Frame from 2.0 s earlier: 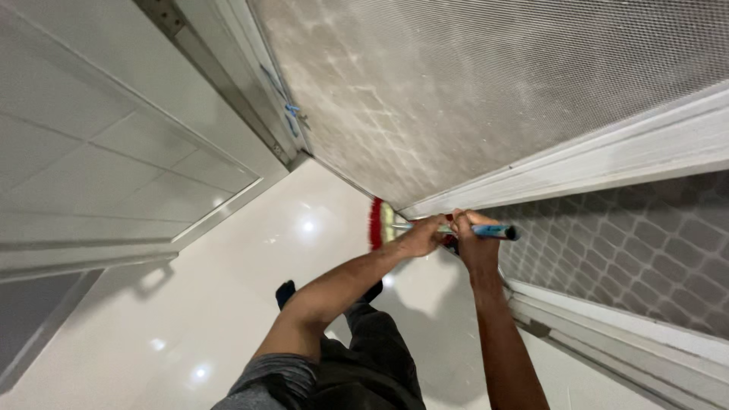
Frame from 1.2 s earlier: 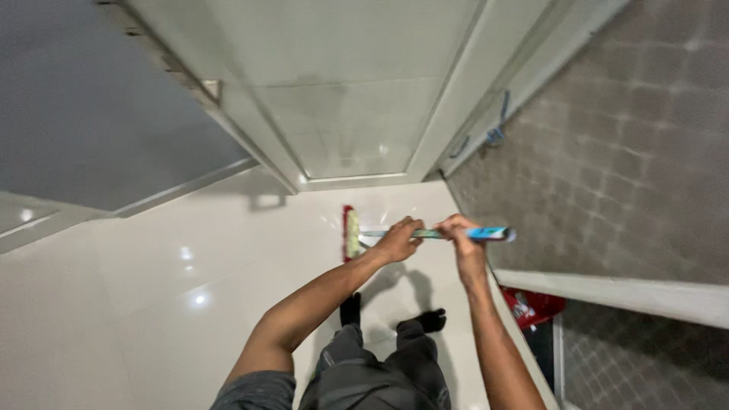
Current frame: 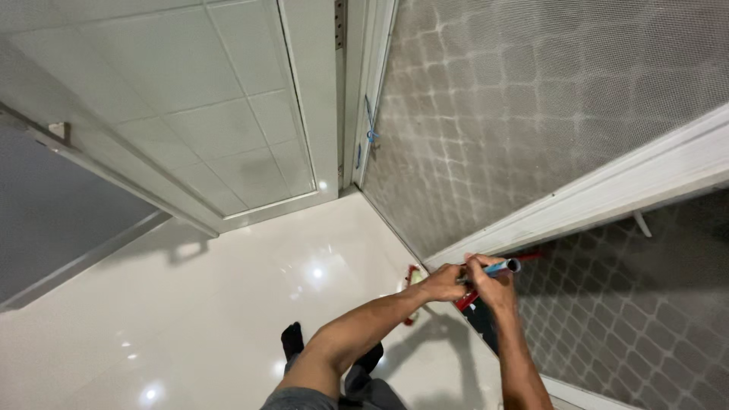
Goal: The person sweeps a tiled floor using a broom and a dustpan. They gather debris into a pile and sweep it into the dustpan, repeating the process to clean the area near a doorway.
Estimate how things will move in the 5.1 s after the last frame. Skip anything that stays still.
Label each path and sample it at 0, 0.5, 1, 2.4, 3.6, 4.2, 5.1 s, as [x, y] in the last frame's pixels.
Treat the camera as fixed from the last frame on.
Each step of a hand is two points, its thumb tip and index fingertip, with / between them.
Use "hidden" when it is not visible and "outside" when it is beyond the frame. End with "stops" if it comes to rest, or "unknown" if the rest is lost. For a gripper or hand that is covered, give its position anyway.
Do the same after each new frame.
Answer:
broom with red bristles and blue patterned handle: [431, 285] [296, 284] [126, 263] [306, 284] [136, 280] [345, 303] [190, 392]
left hand: [465, 289]/[470, 281] [359, 269]/[362, 260] [187, 271]/[185, 260] [391, 273]/[383, 270] [214, 285]/[211, 278] [401, 306]/[397, 298] [249, 381]/[246, 374]
right hand: [469, 258]/[471, 273] [368, 236]/[366, 256] [170, 267]/[169, 269] [414, 232]/[405, 262] [172, 286]/[181, 292] [385, 304]/[391, 316] [241, 405]/[235, 409]

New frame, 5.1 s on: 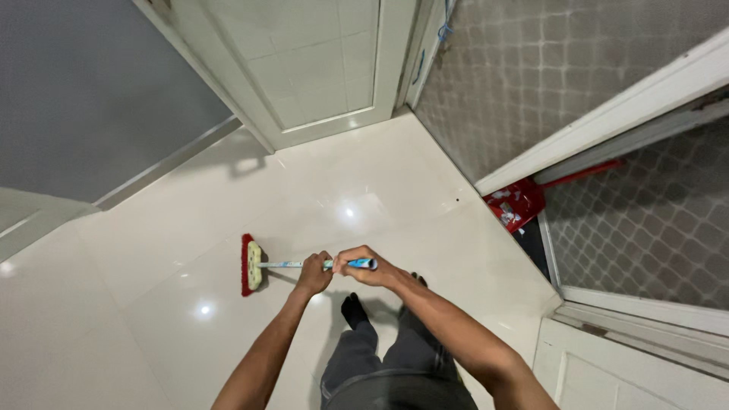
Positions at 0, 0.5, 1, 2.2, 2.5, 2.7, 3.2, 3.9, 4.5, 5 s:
broom with red bristles and blue patterned handle: [290, 264] [424, 229] [593, 225] [358, 363] [478, 308] [561, 263] [658, 220] outside [564, 305] [668, 233]
left hand: [333, 266]/[330, 261] [460, 237]/[457, 228] [628, 243]/[631, 233] [396, 333]/[392, 324] [520, 279]/[514, 270] [607, 245]/[602, 229] [668, 221]/[666, 201] [437, 380]/[431, 371] [593, 275]/[589, 266] [673, 229]/[673, 216]
right hand: [344, 271]/[338, 273] [489, 229]/[493, 237] [687, 233]/[689, 243] [416, 330]/[417, 335] [548, 260]/[546, 268] [647, 225]/[658, 233] outside [469, 379]/[468, 384] [638, 249]/[660, 259] outside

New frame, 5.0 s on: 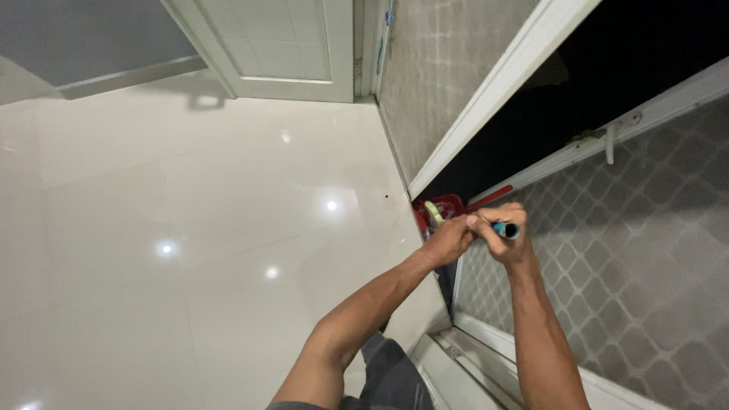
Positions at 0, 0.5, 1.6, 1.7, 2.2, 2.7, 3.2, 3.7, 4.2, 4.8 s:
broom with red bristles and blue patterned handle: [449, 224] [268, 337] [404, 275] [421, 262] [466, 215] [434, 207] [417, 251] [366, 372] [434, 270] [433, 312]
left hand: [476, 235]/[483, 223] [335, 305]/[338, 288] [435, 271]/[435, 257] [451, 262]/[451, 249] [453, 179]/[477, 158] [469, 185]/[424, 186] [473, 237]/[432, 237] [423, 345]/[398, 334] [464, 237]/[456, 245] [486, 263]/[465, 259]
right hand: [476, 216]/[492, 234] [372, 256]/[385, 274] [450, 248]/[464, 266] [471, 238]/[488, 257] [494, 187]/[486, 197] [420, 187]/[424, 188] [419, 230]/[419, 231] [378, 333]/[372, 349] [432, 240]/[435, 240] [425, 273]/[424, 273]

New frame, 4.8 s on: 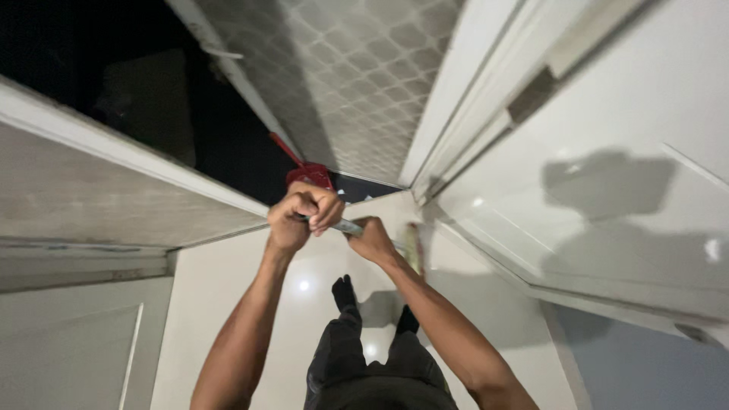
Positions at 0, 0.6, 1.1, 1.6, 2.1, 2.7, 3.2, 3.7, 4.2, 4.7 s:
broom with red bristles and blue patterned handle: [374, 237] [464, 281] [361, 212] [350, 196] [312, 193] [501, 319] [539, 353] [378, 272] [383, 301] [521, 401]
left hand: [309, 207]/[308, 222] [419, 243]/[413, 250] [291, 207]/[286, 213] [286, 196]/[277, 207] [229, 191]/[227, 197] [464, 270]/[451, 281] [513, 296]/[499, 311] [342, 261]/[333, 272] [340, 290]/[335, 297] [510, 361]/[507, 382]
right hand: [346, 232]/[347, 231] [431, 268]/[432, 267] [323, 218]/[324, 218] [325, 208]/[329, 207] [283, 209]/[287, 210] [458, 286]/[462, 286] [494, 310]/[500, 309] [335, 255]/[333, 251] [352, 267]/[352, 270] [497, 383]/[504, 388]

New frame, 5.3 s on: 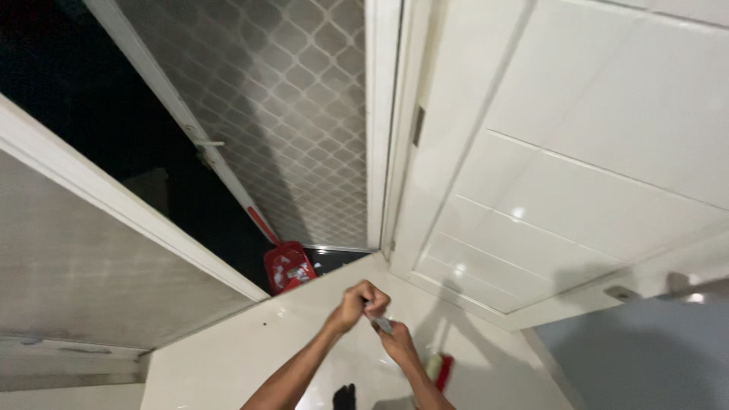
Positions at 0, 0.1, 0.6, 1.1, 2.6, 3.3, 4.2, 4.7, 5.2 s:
broom with red bristles and blue patterned handle: [404, 345] [367, 327] [315, 315] outside [260, 316] outside [219, 297] outside outside
left hand: [371, 291]/[363, 307] [335, 282]/[328, 295] [297, 287]/[290, 297] [439, 364]/[432, 391] [223, 323]/[223, 325] outside [174, 334]/[169, 323] [232, 374]/[222, 395] outside
right hand: [376, 326]/[377, 329] [342, 311]/[342, 311] [307, 294]/[309, 294] outside [258, 307]/[263, 306] outside [209, 319]/[218, 310] outside outside

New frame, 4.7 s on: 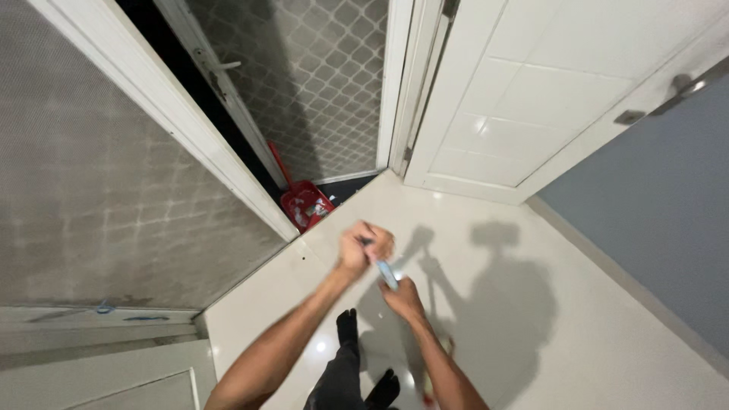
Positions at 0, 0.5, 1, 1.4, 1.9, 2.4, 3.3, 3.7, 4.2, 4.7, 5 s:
broom with red bristles and blue patterned handle: [403, 305] [433, 357] [311, 247] [278, 200] [380, 346] [397, 390] [265, 204] [296, 301] outside [297, 321] [278, 251]
left hand: [370, 230]/[365, 250] [428, 307]/[413, 320] [291, 218]/[281, 224] [274, 221]/[264, 223] [352, 292]/[336, 307] [397, 343]/[380, 351] [278, 227]/[277, 231] [271, 253]/[261, 268] [353, 392]/[338, 406] [301, 262]/[282, 271] [273, 217]/[274, 206]
right hand: [382, 284]/[388, 296] [420, 343]/[424, 352] [300, 237]/[301, 227] [290, 220]/[290, 213] [374, 317]/[381, 327] [388, 368]/[395, 384] [261, 221]/[267, 212] [312, 272]/[321, 270] outside [303, 286]/[310, 301] [279, 229]/[288, 222]

